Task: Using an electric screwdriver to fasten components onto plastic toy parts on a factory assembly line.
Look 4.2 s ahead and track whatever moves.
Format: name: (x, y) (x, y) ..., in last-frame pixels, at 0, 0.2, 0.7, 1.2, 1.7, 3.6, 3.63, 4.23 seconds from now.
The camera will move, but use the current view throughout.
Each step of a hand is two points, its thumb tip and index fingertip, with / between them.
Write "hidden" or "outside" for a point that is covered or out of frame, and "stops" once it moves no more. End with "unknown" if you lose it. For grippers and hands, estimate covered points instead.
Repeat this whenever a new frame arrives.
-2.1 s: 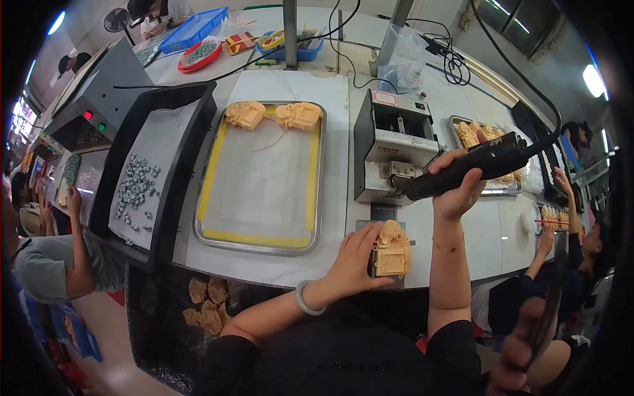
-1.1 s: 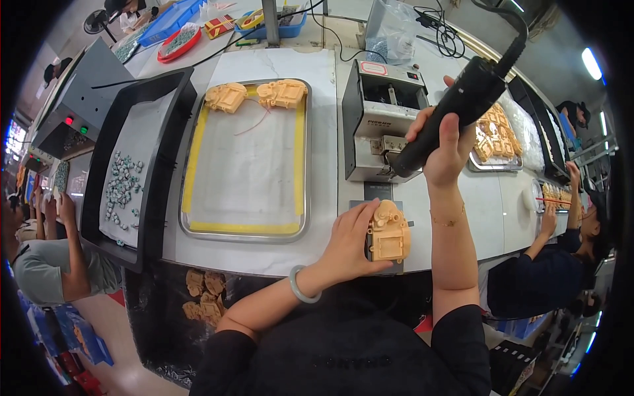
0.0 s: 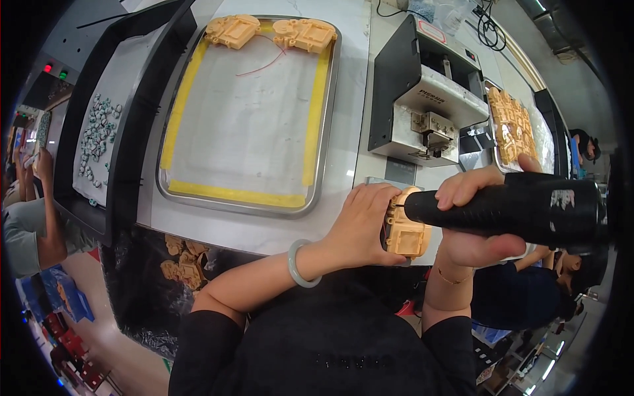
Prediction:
black electric screwdriver: (505, 208) (500, 210) (498, 224) (537, 164) (537, 167) (535, 129) (534, 127) (529, 235)
left hand: (399, 258)/(400, 193) (400, 256)/(401, 193) (402, 257)/(403, 192) (397, 258)/(402, 192) (396, 257)/(405, 189) (393, 256)/(399, 184) (394, 256)/(398, 182) (401, 258)/(414, 195)
right hand: (525, 259)/(518, 142) (521, 271)/(512, 155) (510, 302)/(511, 187) (564, 212)/(567, 118) (589, 236)/(571, 107) (561, 175)/(528, 72) (559, 169)/(531, 74) (566, 292)/(566, 185)

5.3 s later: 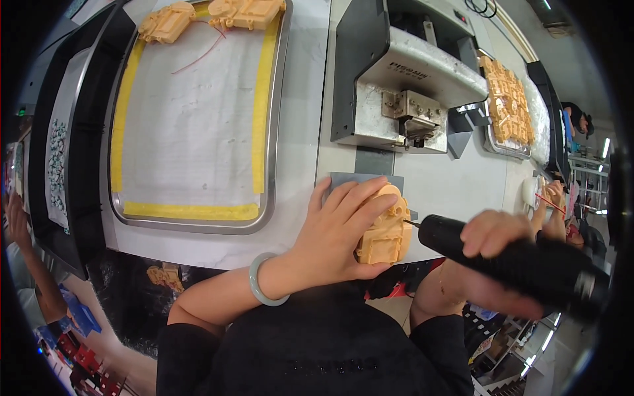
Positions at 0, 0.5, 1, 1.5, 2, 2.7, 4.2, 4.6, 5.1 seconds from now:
black electric screwdriver: (515, 260) (544, 151) (512, 304) (471, 322) (462, 321) (442, 314) (411, 231) (420, 234) (439, 244)
peach plastic toy housing: (384, 227) (388, 228) (388, 228) (387, 227) (386, 228) (385, 227) (383, 221) (308, 304) (180, 308)
left hand: (380, 264)/(392, 200) (381, 264)/(395, 199) (382, 264)/(391, 193) (387, 263)/(390, 192) (381, 263)/(393, 193) (379, 262)/(390, 194) (369, 256)/(385, 174) (286, 344)/(282, 230) (187, 301)/(185, 300)
right hand: (530, 339)/(561, 202) (588, 232)/(574, 86) (525, 390)/(595, 252) outside/(558, 289) outside/(567, 325) outside/(519, 342) (403, 233)/(406, 200) (435, 218)/(426, 191) (444, 246)/(437, 205)

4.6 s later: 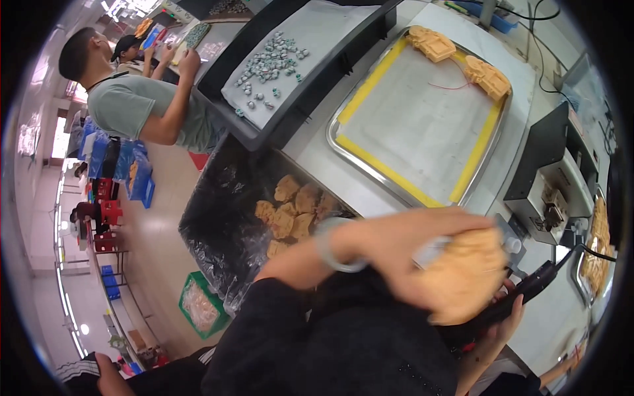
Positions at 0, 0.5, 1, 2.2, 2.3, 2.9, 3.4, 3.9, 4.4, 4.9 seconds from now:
black electric screwdriver: (503, 305) (519, 310) (521, 320) (514, 331) (514, 332) (577, 335) (526, 296) (521, 293) (522, 282) (522, 283)
peach plastic toy housing: (466, 275) (290, 245) hidden hidden hidden hidden hidden hidden hidden hidden
peach plastic toy housing: (431, 44) (431, 44) (430, 44) (515, 271) (512, 275) (514, 268) (511, 263) (506, 268) stops
left hand: (420, 305)/(479, 219) (304, 244)/(298, 243) (440, 64)/(423, 27) (489, 288)/(530, 257) (486, 293)/(525, 260) (482, 296)/(529, 243) (482, 292)/(524, 237) (479, 297)/(520, 238) (474, 292)/(516, 231) (480, 294)/(520, 235)
right hand: (522, 295)/(523, 276) (524, 309)/(529, 284) (518, 329)/(525, 295) (512, 336)/(520, 304) (513, 336)/(521, 304) unknown

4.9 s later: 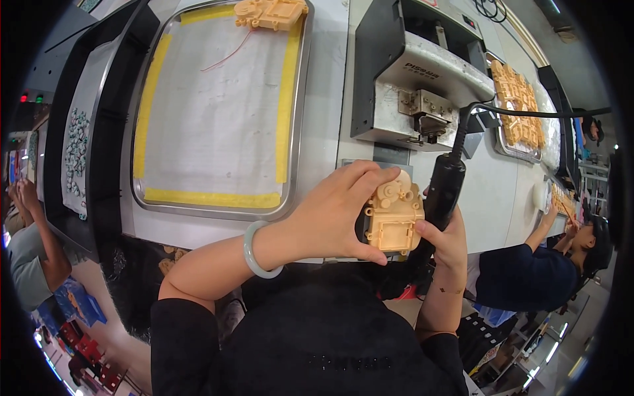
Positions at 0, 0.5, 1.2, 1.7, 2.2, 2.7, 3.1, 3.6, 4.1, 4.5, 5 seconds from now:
black electric screwdriver: (436, 210) (519, 217) (535, 132) (532, 209) (498, 204) (480, 203) (540, 167) (532, 148) (532, 231) (524, 242) (522, 237)
left hand: (381, 259)/(396, 171) (382, 247)/(397, 168) (382, 245)/(394, 162) (386, 245)/(388, 162) (387, 245)/(387, 161) (389, 244)/(387, 162) (385, 246)/(386, 164) (383, 245)/(389, 162) (382, 246)/(396, 162) stops
right hand: (414, 225)/(427, 190) (507, 234)/(513, 176) (583, 238)/(577, 65) (588, 303)/(582, 124) (537, 324)/(547, 109) (527, 312)/(528, 108) (589, 288)/(595, 104) (588, 242)/(571, 86) (561, 321)/(578, 167) (562, 299)/(546, 183) (536, 319)/(561, 186)

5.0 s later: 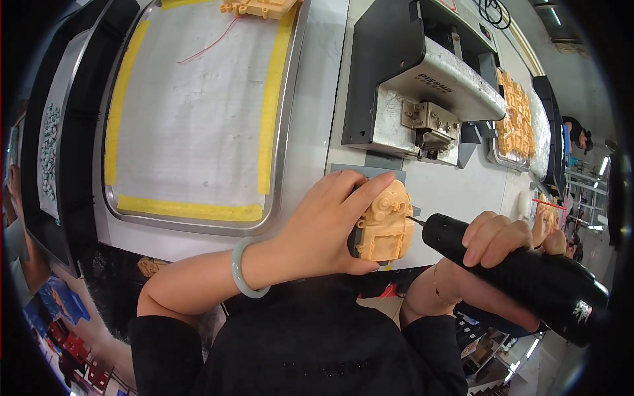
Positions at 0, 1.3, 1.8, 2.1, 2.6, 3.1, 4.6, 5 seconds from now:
black electric screwdriver: (517, 271) (573, 224) (577, 218) (567, 159) (534, 260) (481, 322) (456, 328) (446, 321)
right hand: (522, 348)/(562, 227) (576, 310)/(602, 165) (586, 294)/(598, 147) (596, 233)/(569, 91) (565, 337)/(590, 193) outside/(561, 259) outside/(536, 319) (454, 359)/(513, 326)

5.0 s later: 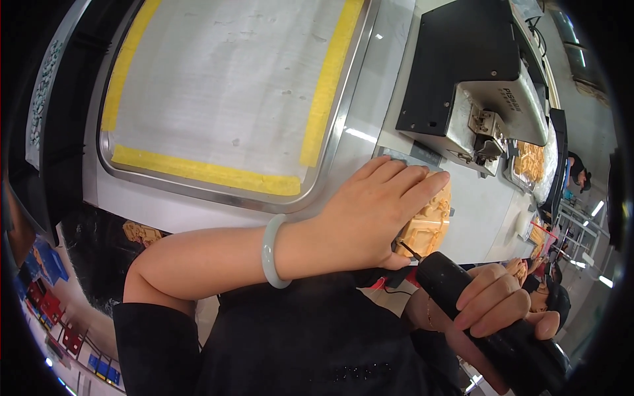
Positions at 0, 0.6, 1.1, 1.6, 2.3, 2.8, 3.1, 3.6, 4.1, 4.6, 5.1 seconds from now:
black electric screwdriver: (495, 322) (473, 252) (441, 233) (456, 256) (473, 267) (470, 276) (473, 276) (479, 280) (446, 244) (450, 240) (456, 226)
peach plastic toy housing: (426, 218) (426, 222) (421, 215) (211, 314) hidden hidden hidden hidden hidden hidden hidden
peach plastic toy housing: outside outside outside outside outside outside (448, 243) (429, 228) (435, 231) (422, 238) (424, 219)
left hand: (400, 248)/(449, 175) (397, 256)/(452, 177) (401, 253)/(456, 175) (209, 352)/(194, 236) outside (381, 30)/outside (411, 263)/(469, 196) (391, 259)/(448, 190) (407, 262)/(456, 184) (400, 272)/(450, 193) (401, 260)/(446, 178)
right hand: (497, 357)/(551, 326) (452, 259)/(474, 217) (426, 242)/(439, 202) (459, 261)/(463, 216) (466, 290)/(468, 228) (461, 295)/(464, 242) (468, 292)/(473, 237) (475, 292)/(482, 239) (430, 252)/(450, 217) (426, 250)/(447, 210) (437, 235)/(457, 204)

